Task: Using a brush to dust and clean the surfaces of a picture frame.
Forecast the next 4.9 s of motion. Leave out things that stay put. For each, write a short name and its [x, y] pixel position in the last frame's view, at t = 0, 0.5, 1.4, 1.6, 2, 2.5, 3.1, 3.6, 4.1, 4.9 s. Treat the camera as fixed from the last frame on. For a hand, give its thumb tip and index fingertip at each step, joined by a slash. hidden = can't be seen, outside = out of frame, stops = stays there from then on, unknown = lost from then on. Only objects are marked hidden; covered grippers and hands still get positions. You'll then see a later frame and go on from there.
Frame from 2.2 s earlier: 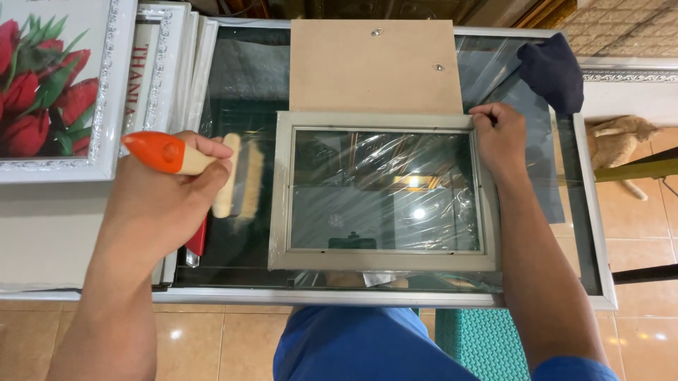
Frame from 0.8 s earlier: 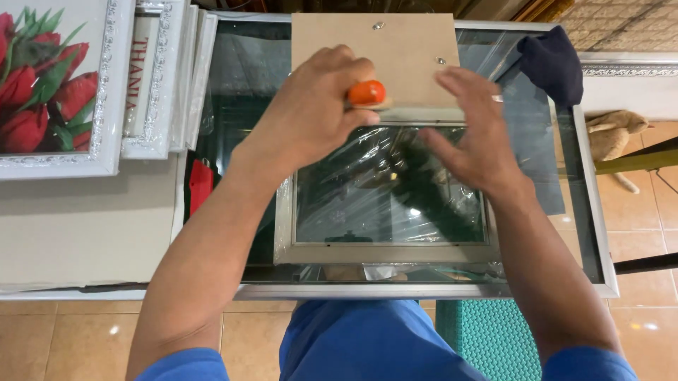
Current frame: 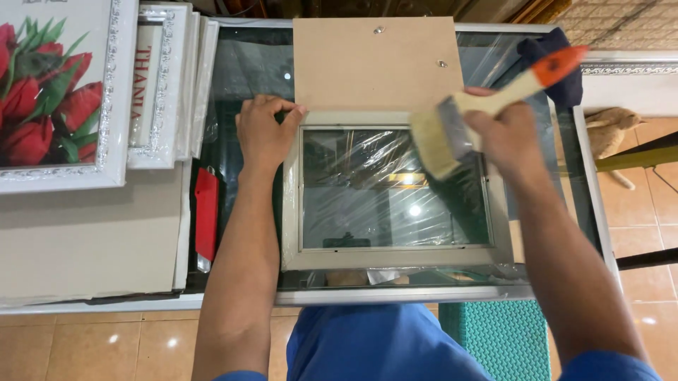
wide paintbrush with orange-tipped handle: [489, 107] [520, 222] [354, 155] [363, 279] [315, 235] [471, 235] [525, 138] [487, 275] [401, 231] [326, 322]
left hand: [304, 112]/[297, 113] [312, 116]/[295, 120] [297, 110]/[285, 90] [299, 111]/[283, 90] [260, 93]/[260, 79] [309, 112]/[301, 114] [307, 113]/[300, 114] [306, 114]/[298, 118] [304, 112]/[300, 113] [270, 103]/[272, 92]
right hand: [467, 118]/[464, 95] [511, 234]/[490, 213] [353, 163]/[338, 142] [373, 284]/[339, 276] [324, 242]/[291, 216] [447, 238]/[439, 206] [524, 147]/[507, 129] [465, 300]/[442, 295] [398, 241]/[365, 227] [346, 327]/[316, 320]

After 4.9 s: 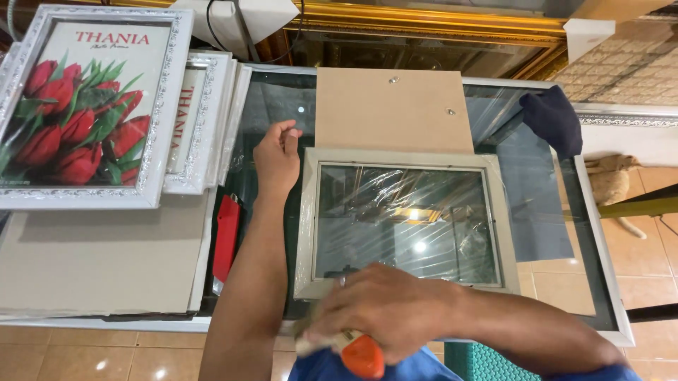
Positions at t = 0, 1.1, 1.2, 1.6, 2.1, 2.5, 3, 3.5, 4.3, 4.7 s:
wide paintbrush with orange-tipped handle: [334, 341] [432, 245] [402, 251] [332, 134] [459, 171] [312, 165] [454, 205] [344, 222] [335, 218] [403, 195]
left hand: [291, 136]/[293, 126] [417, 288]/[409, 258] [387, 287]/[388, 265] [331, 160]/[329, 143] [469, 181]/[467, 157] [322, 179]/[327, 164] [467, 217]/[465, 199] [369, 233]/[367, 213] [338, 236]/[344, 223] [411, 212]/[410, 198]
right hand: [352, 347]/[324, 338] [419, 272]/[411, 238] [435, 273]/[421, 210] [474, 163]/[471, 152] [532, 152]/[488, 143] [508, 153]/[484, 146] [512, 154]/[483, 146] [504, 153]/[481, 146] [486, 158]/[481, 150] [483, 157]/[479, 148]

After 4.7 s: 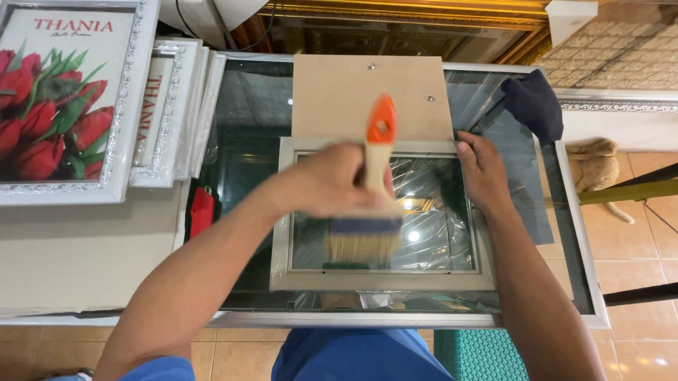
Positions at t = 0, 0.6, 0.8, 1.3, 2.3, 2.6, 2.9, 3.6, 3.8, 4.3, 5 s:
wide paintbrush with orange-tipped handle: [373, 186] [413, 222] [415, 78] [475, 91] [316, 259] [371, 181] [376, 246] [447, 253] [457, 164] [492, 194] [459, 237]
left hand: [381, 204]/[382, 189] [425, 236]/[417, 219] [413, 98]/[412, 73] [471, 99]/[476, 76] [300, 267]/[316, 271] [368, 177]/[366, 187] [364, 246]/[378, 251] [438, 265]/[455, 258] [447, 162]/[462, 159] [495, 204]/[502, 187] [467, 245]/[461, 228]
right hand: [462, 144]/[458, 135] [469, 141]/[459, 133] [481, 137]/[460, 133] [528, 128]/[481, 119] [475, 136]/[467, 126] [479, 135]/[469, 126] [478, 134]/[468, 126] [478, 133]/[470, 126] [479, 132]/[469, 124] [488, 133]/[471, 126] [503, 130]/[478, 120]

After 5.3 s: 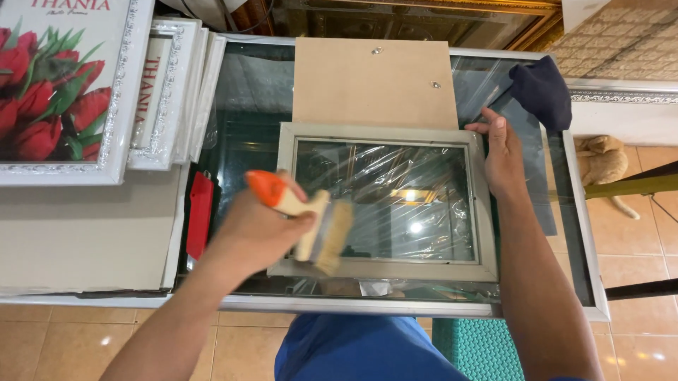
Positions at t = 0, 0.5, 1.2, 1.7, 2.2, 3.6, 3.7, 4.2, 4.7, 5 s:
wide paintbrush with orange-tipped handle: [302, 215] [316, 201] [330, 248] [406, 111] [417, 145] [462, 249] [368, 231] [578, 237] [518, 94] [351, 105]
left hand: [305, 220]/[303, 204] [302, 182]/[308, 150] [292, 125]/[290, 126] [300, 130]/[287, 126] [303, 133]/[287, 130] [305, 131]/[289, 130] [305, 128]/[292, 127] [304, 132]/[289, 128] [298, 134]/[289, 127] [245, 107]/[254, 91]
right hand: [503, 120]/[482, 111] [323, 237]/[319, 222] [336, 250]/[315, 237] [388, 118]/[381, 97] [409, 162]/[397, 140] [425, 261]/[431, 221] [335, 237]/[343, 209] [569, 235]/[578, 212] [507, 105]/[507, 83] [371, 110]/[348, 86]

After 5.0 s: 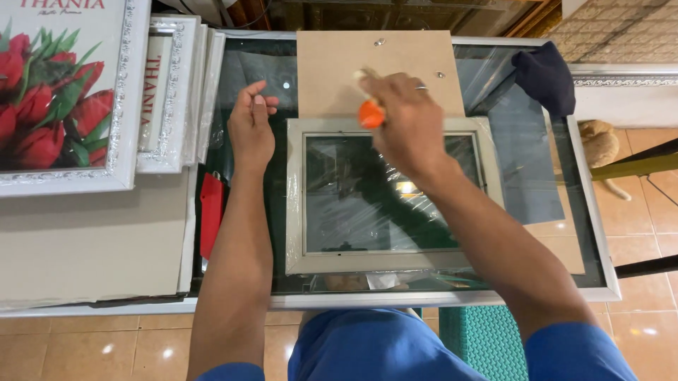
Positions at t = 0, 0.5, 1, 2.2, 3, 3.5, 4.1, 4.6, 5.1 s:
wide paintbrush with orange-tipped handle: [370, 95] [350, 233] [504, 115] [421, 212] [339, 246] [371, 272] [519, 137] [386, 178] [378, 209]
left hand: [258, 101]/[266, 84] [272, 101]/[281, 93] [309, 118]/[304, 118] [307, 116]/[301, 119] [304, 113]/[302, 105] [302, 113]/[302, 108] [303, 116]/[300, 116] [311, 121]/[302, 121] [312, 120]/[303, 122]
right hand: [390, 100]/[367, 76] [348, 251]/[324, 240] [490, 123]/[485, 102] [401, 214]/[399, 189] [338, 255]/[321, 244] [378, 281]/[347, 278] [516, 137]/[511, 124] [372, 180]/[368, 162] [354, 216]/[353, 194]

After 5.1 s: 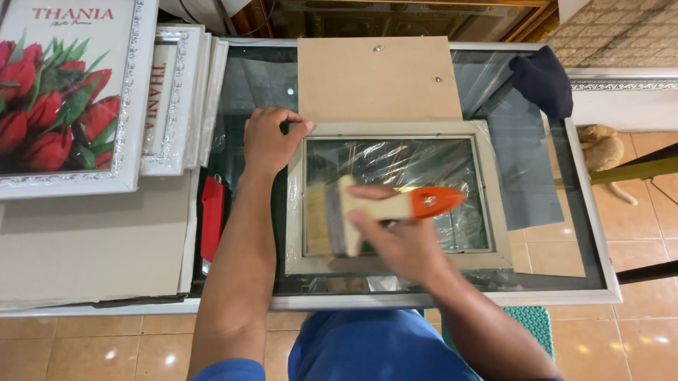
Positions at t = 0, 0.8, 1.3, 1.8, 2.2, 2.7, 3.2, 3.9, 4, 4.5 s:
wide paintbrush with orange-tipped handle: [375, 210] [496, 154] [451, 123] [419, 77] [373, 249] [339, 274] [328, 142] [396, 123] [336, 124] [457, 155]
left hand: [310, 126]/[302, 128] [308, 128]/[297, 128] [309, 128]/[303, 128] [310, 127]/[303, 126] [303, 123]/[298, 118] [261, 96]/[270, 88] [332, 142]/[320, 127] [407, 129]/[408, 121] [344, 129]/[348, 120] [473, 154]/[467, 149]
right hand: [352, 217]/[351, 196] [503, 156]/[483, 150] [452, 135]/[446, 119] [408, 91]/[405, 67] [383, 261]/[360, 258] [348, 282]/[334, 273] [473, 92]/[474, 83] [481, 125]/[479, 119] [481, 124]/[478, 120] [487, 123]/[479, 120]

